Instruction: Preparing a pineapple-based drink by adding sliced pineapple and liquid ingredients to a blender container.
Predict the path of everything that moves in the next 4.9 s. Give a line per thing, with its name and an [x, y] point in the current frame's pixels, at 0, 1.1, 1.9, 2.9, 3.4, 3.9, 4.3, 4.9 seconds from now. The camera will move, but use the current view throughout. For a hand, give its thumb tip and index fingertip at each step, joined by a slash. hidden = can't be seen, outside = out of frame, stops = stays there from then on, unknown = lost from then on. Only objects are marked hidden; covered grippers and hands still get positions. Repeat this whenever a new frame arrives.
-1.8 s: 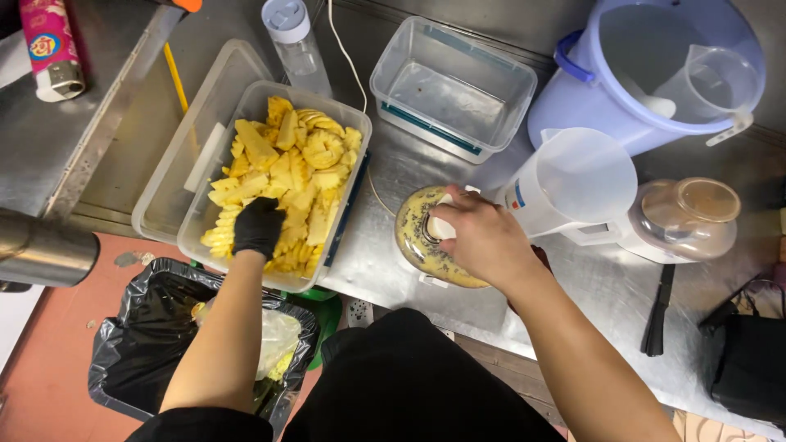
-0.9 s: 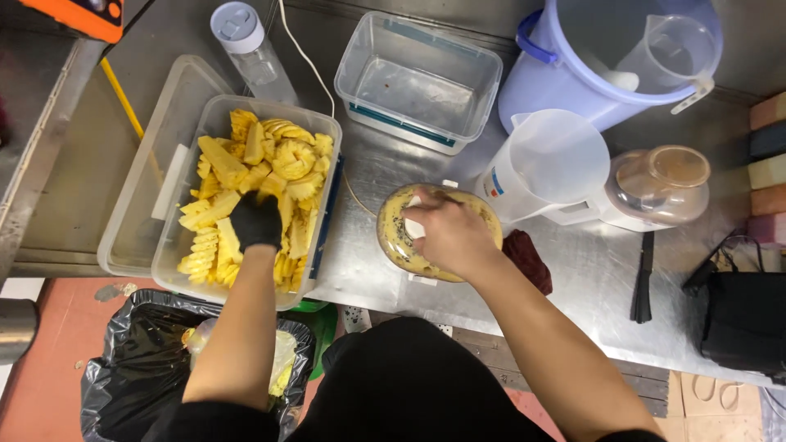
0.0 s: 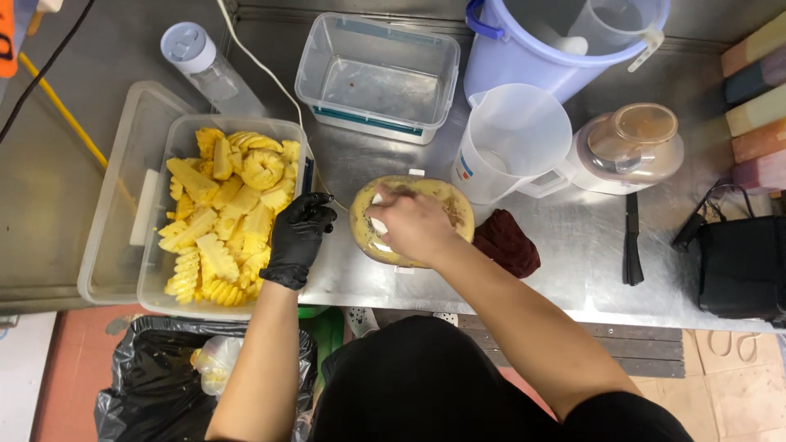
small clear juice cup with handle: hidden [461, 256] [452, 245] [451, 244] [456, 254] [499, 265] [608, 157] [616, 105]
left hand: [327, 216]/[331, 203] [415, 228]/[417, 208] [409, 224]/[407, 204] [406, 229]/[404, 206] [407, 228]/[407, 208] [406, 226]/[407, 209] [406, 227]/[406, 207] [404, 227]/[401, 206]
right hand: [387, 243]/[367, 218] [468, 252]/[465, 246] [453, 267]/[453, 273] [450, 268]/[453, 277] [466, 277]/[468, 286] [519, 291]/[520, 301] [629, 201]/[621, 206] [591, 149]/[597, 151]

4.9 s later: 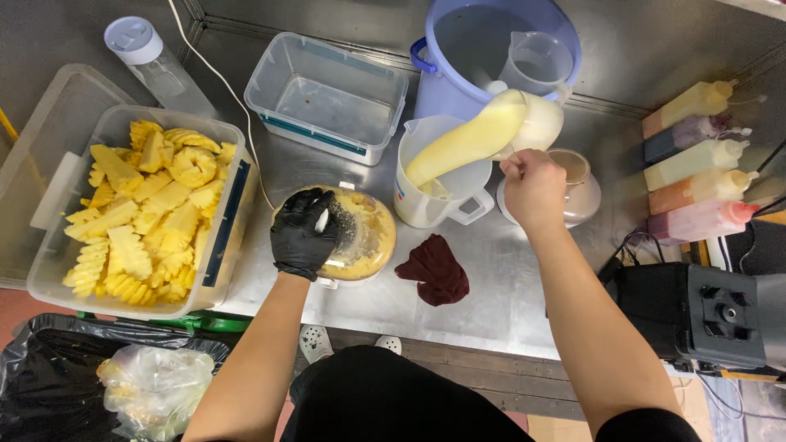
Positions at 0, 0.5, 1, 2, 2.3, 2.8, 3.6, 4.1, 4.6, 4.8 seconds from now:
white cylindrical juicer pusher: [322, 220] [322, 220] [322, 220] [323, 207] [322, 184] [385, 193] [319, 205] [318, 214] [346, 177] [324, 195]
small clear juice cup with handle: [526, 125] [474, 132] [450, 185] hidden hidden hidden hidden hidden hidden hidden
round ridged pineapple chunk: [194, 166] [194, 166] [194, 166] [185, 151] [223, 183] [326, 166] [250, 200] [256, 205] [296, 203] hidden
left hand: [332, 218]/[330, 196] [331, 214]/[328, 192] [211, 198]/[208, 183] [198, 175]/[196, 169] [239, 185]/[248, 186] [333, 174]/[324, 166] [247, 192]/[259, 186] [260, 217]/[261, 210] [311, 207]/[306, 186] [247, 196]/[246, 178]
right hand: [505, 162]/[510, 165] [483, 189]/[480, 183] [483, 224]/[477, 225] [297, 219]/[288, 181] [293, 197]/[283, 144] [360, 201]/[366, 153] [296, 222]/[283, 181] [296, 237]/[287, 202] [317, 186]/[313, 135] [293, 206]/[291, 162]

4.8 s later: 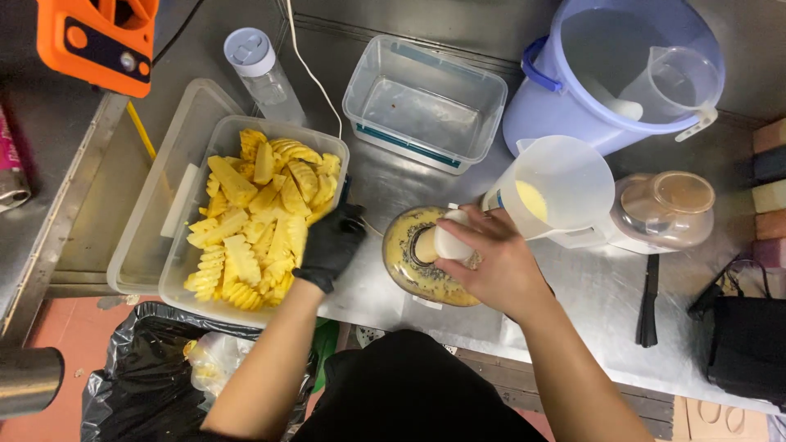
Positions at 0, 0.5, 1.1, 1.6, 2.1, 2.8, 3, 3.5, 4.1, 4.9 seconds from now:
white cylindrical juicer pusher: [447, 239] [431, 245] [472, 232] [508, 241] [444, 244] [422, 248] [421, 246] [461, 259] [507, 260] [448, 248]
long ridged pineapple slice: hidden hidden [376, 221] [432, 253] hidden hidden hidden hidden hidden hidden
left hand: [362, 231]/[358, 211] [315, 164]/[311, 165] [379, 233]/[389, 209] [433, 250]/[438, 245] [324, 194]/[302, 175] [296, 178]/[297, 179] [316, 193]/[302, 181] [307, 178]/[301, 173] [449, 260]/[442, 242] [324, 217]/[319, 195]
right hand: [439, 265]/[442, 222] [423, 271]/[417, 236] [474, 261]/[479, 214] [513, 269]/[525, 223] [438, 273]/[434, 233] [419, 274]/[409, 241] [419, 270]/[410, 237] [459, 290]/[464, 248] [521, 287]/[537, 249] [446, 282]/[444, 242]

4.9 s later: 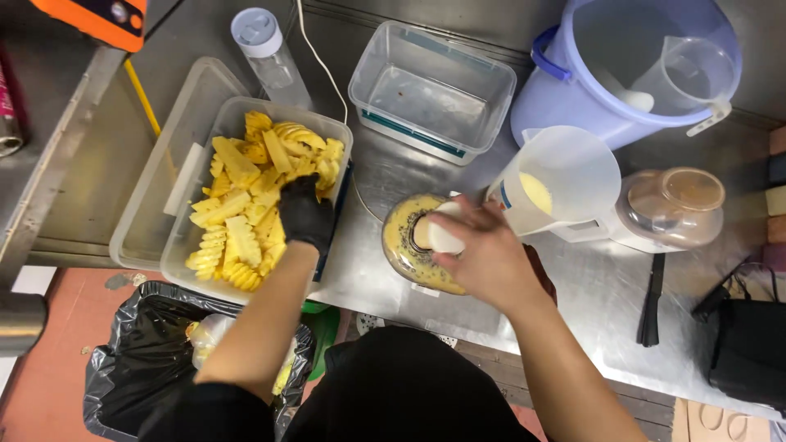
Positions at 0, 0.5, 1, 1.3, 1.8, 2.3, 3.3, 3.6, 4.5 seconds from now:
white cylindrical juicer pusher: [442, 230] [420, 217] [416, 221] [462, 209] [518, 235] [514, 234] [407, 233] [429, 237] [418, 235]
curved pineapple slices: hidden hidden [302, 148] [395, 198] [414, 219] [416, 226] [354, 205] [370, 213] hidden
left hand: [322, 196]/[318, 174] [311, 187]/[317, 157] [313, 154]/[306, 138] [410, 195]/[403, 162] [428, 222]/[426, 195] [424, 230]/[431, 196] [338, 193]/[343, 187] [364, 194]/[357, 183] [317, 221]/[301, 213]
right hand: [434, 259]/[432, 217] [411, 243]/[406, 207] [408, 245]/[402, 213] [452, 238]/[459, 191] [508, 265]/[541, 223] [500, 268]/[535, 222] [404, 264]/[393, 226] [418, 262]/[419, 222] [411, 262]/[403, 225]

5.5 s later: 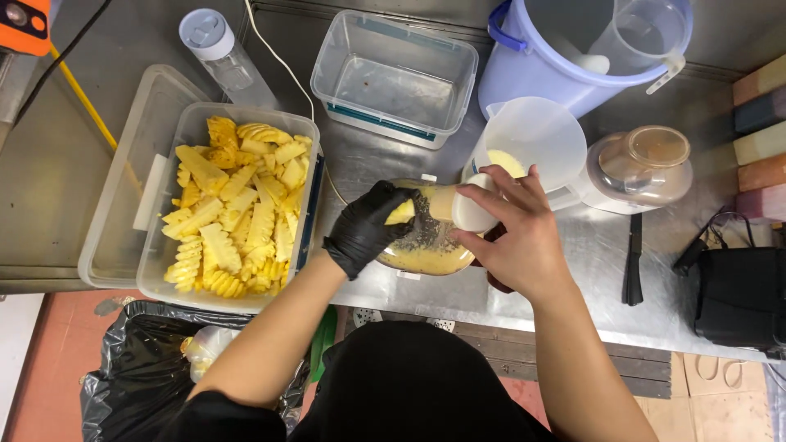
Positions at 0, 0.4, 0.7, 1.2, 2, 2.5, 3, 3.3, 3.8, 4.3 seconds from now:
white cylindrical juicer pusher: [464, 204] [412, 212] [401, 217] [407, 220] [402, 217] [406, 216] [484, 198] [488, 207] [408, 207] [398, 212]
pale ridged pineapple slices: [400, 212] [355, 227] [319, 218] [353, 209] hidden hidden hidden hidden hidden hidden
ridged pineapple slices: hidden hidden hidden hidden hidden [277, 179] [397, 220] [407, 213] [334, 188] [345, 201]
left hand: [409, 227]/[410, 193] [367, 245]/[369, 201] [306, 192]/[306, 173] [355, 189]/[339, 174] [294, 194]/[260, 174] [280, 188]/[271, 169] [405, 223]/[413, 205] [411, 215]/[407, 205] [340, 201]/[341, 190] [337, 209]/[339, 197]
right hand: [453, 238]/[460, 190] [407, 244]/[402, 200] [396, 253]/[383, 209] [400, 250]/[386, 209] [397, 245]/[384, 209] [399, 242]/[389, 209] [481, 225]/[491, 175] [484, 233]/[496, 183] [403, 238]/[388, 197] [395, 243]/[378, 208]

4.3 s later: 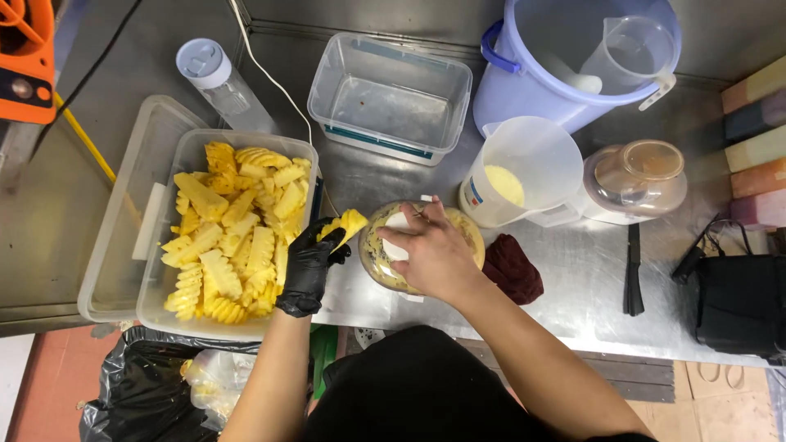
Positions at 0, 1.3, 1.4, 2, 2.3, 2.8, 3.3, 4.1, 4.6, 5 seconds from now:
white cylindrical juicer pusher: [398, 237] [405, 233] [402, 234] [401, 236] [439, 221] [415, 236] [402, 238] [470, 223] [390, 233] [396, 239]
small pineapple piece: hidden hidden hidden [273, 226] [385, 230] hidden hidden hidden hidden hidden
left hand: [337, 235]/[338, 223] [293, 255]/[287, 241] [276, 256]/[266, 236] [281, 237]/[268, 226] [385, 238]/[379, 206] [294, 226]/[289, 212] [296, 215]/[296, 217] [418, 243]/[403, 217] [275, 225]/[273, 201] [285, 222]/[280, 208]
right hand: [397, 267]/[378, 234] [400, 265]/[391, 228] [398, 265]/[386, 229] [393, 265]/[383, 231] [426, 250]/[428, 213] [408, 270]/[397, 230] [398, 267]/[383, 233] [466, 250]/[480, 204] [390, 264]/[372, 229] [392, 268]/[380, 233]

